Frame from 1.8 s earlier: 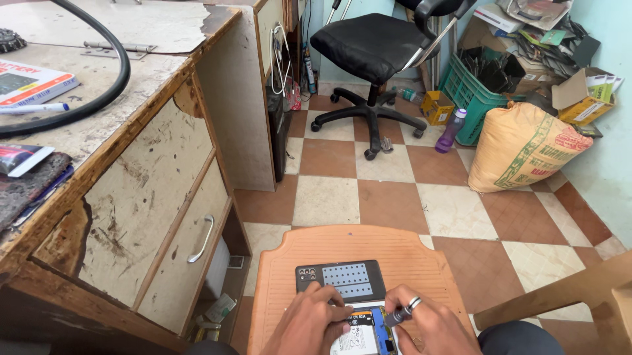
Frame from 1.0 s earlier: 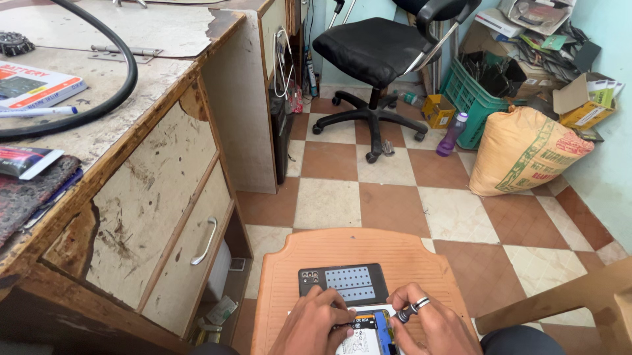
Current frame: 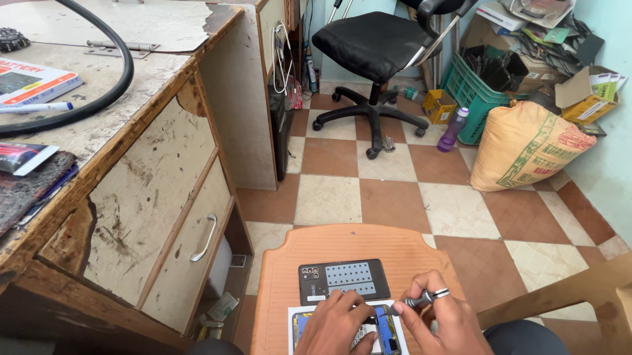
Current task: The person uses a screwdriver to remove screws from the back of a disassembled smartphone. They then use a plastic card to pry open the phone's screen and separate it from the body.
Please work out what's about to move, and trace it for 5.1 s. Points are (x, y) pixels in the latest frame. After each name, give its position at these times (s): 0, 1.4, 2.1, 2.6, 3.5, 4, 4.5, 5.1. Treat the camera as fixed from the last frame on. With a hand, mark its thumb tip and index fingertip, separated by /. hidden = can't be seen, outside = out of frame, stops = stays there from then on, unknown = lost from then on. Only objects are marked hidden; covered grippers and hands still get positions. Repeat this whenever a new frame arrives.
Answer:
small grey precision screwdriver: (413, 303) (411, 307) (411, 307) (411, 307) (403, 314) (413, 305) stops
right hand: (401, 303)/(413, 289) (394, 306)/(411, 295) (394, 308)/(411, 296) (397, 307)/(412, 295) (415, 332)/(409, 305) (393, 308)/(412, 297) stops

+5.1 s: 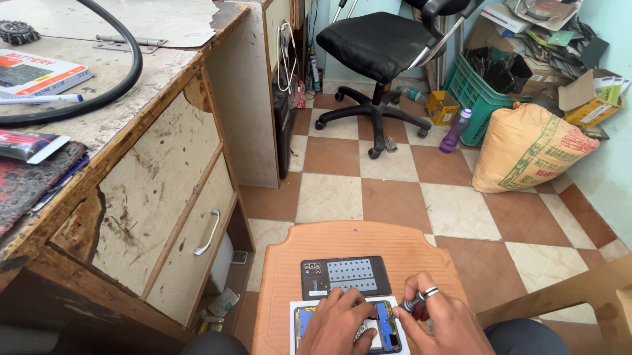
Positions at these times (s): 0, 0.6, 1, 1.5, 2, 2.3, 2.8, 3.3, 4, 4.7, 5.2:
small grey precision screwdriver: (412, 303) (413, 298) (430, 293) (426, 299) (423, 339) (422, 336) (420, 336) (420, 334) (422, 330) (424, 336) (425, 335)
left hand: (371, 338)/(373, 315) (372, 335)/(377, 315) (368, 325)/(368, 318) (372, 326)/(373, 312) (372, 338)/(377, 312) (374, 338)/(380, 311) (374, 341)/(381, 310) (375, 340)/(381, 314) (377, 339)/(381, 316) (374, 326)/(382, 319) (378, 317)/(375, 312)
right hand: (395, 308)/(409, 293) (396, 301)/(412, 287) (414, 292)/(435, 283) (417, 304)/(435, 293) (418, 333)/(445, 337) (418, 328)/(445, 334) (415, 328)/(442, 334) (413, 327)/(436, 329) (415, 324)/(439, 325) (420, 329)/(444, 332) (419, 329)/(442, 332)

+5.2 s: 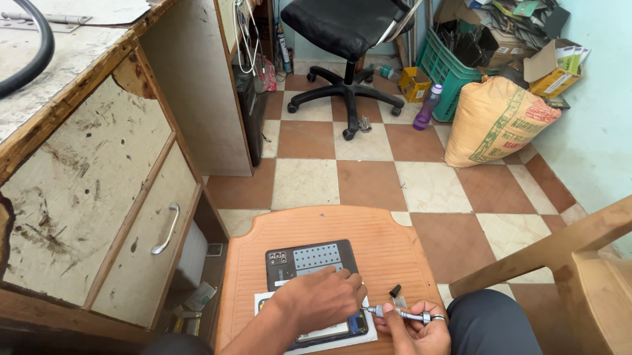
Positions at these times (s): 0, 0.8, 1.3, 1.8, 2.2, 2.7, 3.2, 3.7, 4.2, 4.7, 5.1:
small grey precision screwdriver: (397, 313) (398, 313) (376, 302) (388, 299) (390, 301) (389, 300) (387, 303) (393, 301) (388, 300) (390, 306) (390, 305)
left hand: (346, 300)/(344, 296) (306, 270)/(301, 264) (304, 279)/(311, 267) (331, 321)/(333, 293) (337, 321)/(338, 294) (340, 325)/(350, 296) (348, 332)/(349, 296) (350, 331)/(353, 296) (318, 300)/(319, 293) (297, 287)/(300, 278) (296, 285)/(300, 277)
right hand: (390, 307)/(413, 308) (392, 307)/(414, 306) (357, 307)/(373, 288) (378, 306)/(387, 283) (397, 312)/(392, 282) (379, 305)/(388, 292) (375, 311)/(386, 276) (383, 296)/(398, 281) (379, 296)/(392, 287) (377, 300)/(392, 289) (376, 297)/(387, 291)

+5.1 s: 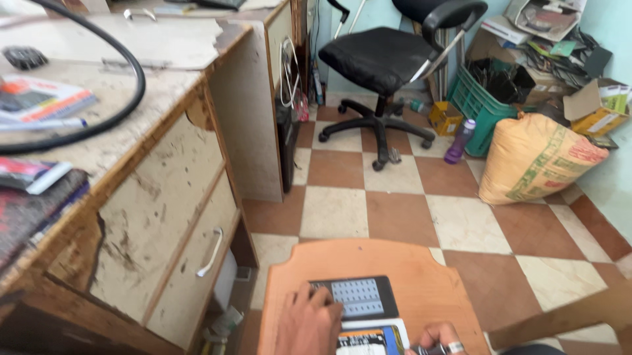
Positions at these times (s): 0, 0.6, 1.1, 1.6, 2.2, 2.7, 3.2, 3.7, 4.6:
small grey precision screwdriver: (427, 351) (432, 348) (419, 352) (420, 354) (418, 353) (425, 350) (428, 351) outside outside
left hand: (334, 322)/(337, 313) (366, 348)/(372, 343) (366, 351)/(375, 346) outside/(375, 349) outside/(373, 350) outside/(383, 350) outside/(384, 350) (350, 328)/(354, 321) (334, 321)/(343, 308)
right hand: (412, 341)/(424, 335) (414, 340)/(415, 342) (413, 345)/(420, 341) (411, 351)/(422, 343) outside/(423, 342) (416, 339)/(438, 337) (416, 339)/(435, 335) (417, 342)/(439, 345) outside

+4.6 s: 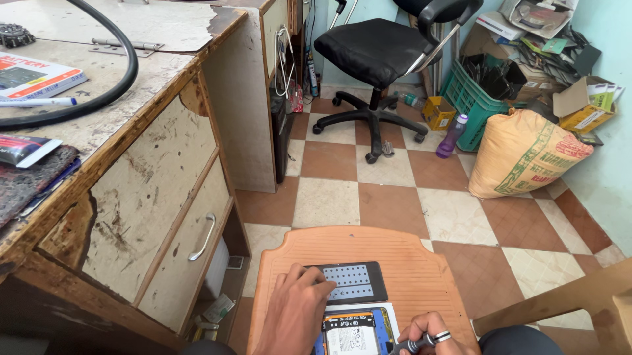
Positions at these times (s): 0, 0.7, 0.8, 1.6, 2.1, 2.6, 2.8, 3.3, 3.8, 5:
small grey precision screwdriver: (415, 345) (405, 347) (403, 348) (405, 347) (406, 339) (412, 334) (403, 335) (411, 345) (421, 343) (417, 349)
left hand: (324, 297)/(332, 286) outside/(369, 339) outside/(368, 341) outside/(369, 341) outside/(377, 332) outside/(377, 341) outside/(381, 340) outside/(382, 352) outside (374, 345)/(365, 333)
right hand: (407, 341)/(416, 334) (392, 348)/(403, 330) outside/(406, 336) outside/(403, 335) (397, 351)/(402, 326) (392, 343)/(405, 322) (405, 352)/(399, 327) (387, 354)/(408, 329) (404, 349)/(422, 334) outside/(418, 342)

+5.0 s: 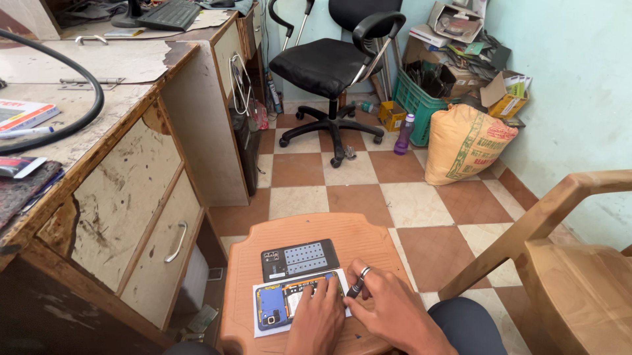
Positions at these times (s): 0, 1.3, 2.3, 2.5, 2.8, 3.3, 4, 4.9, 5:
small grey precision screwdriver: (355, 288) (357, 288) (360, 283) (360, 285) (360, 285) (364, 280) (368, 270) (380, 252) (375, 250)
left hand: (336, 306)/(328, 298) (304, 263)/(298, 251) (334, 314)/(339, 291) (334, 315)/(339, 292) (336, 316)/(340, 293) (344, 316)/(338, 301) (292, 271)/(291, 269) (283, 259)/(282, 254) (277, 265)/(274, 261)
right hand: (348, 301)/(356, 283) (345, 295)/(352, 280) (354, 293)/(349, 273) (361, 297)/(353, 275) (362, 298)/(358, 278) (353, 286)/(365, 274) (359, 267)/(377, 266) (381, 255)/(386, 250) (378, 253)/(381, 247)

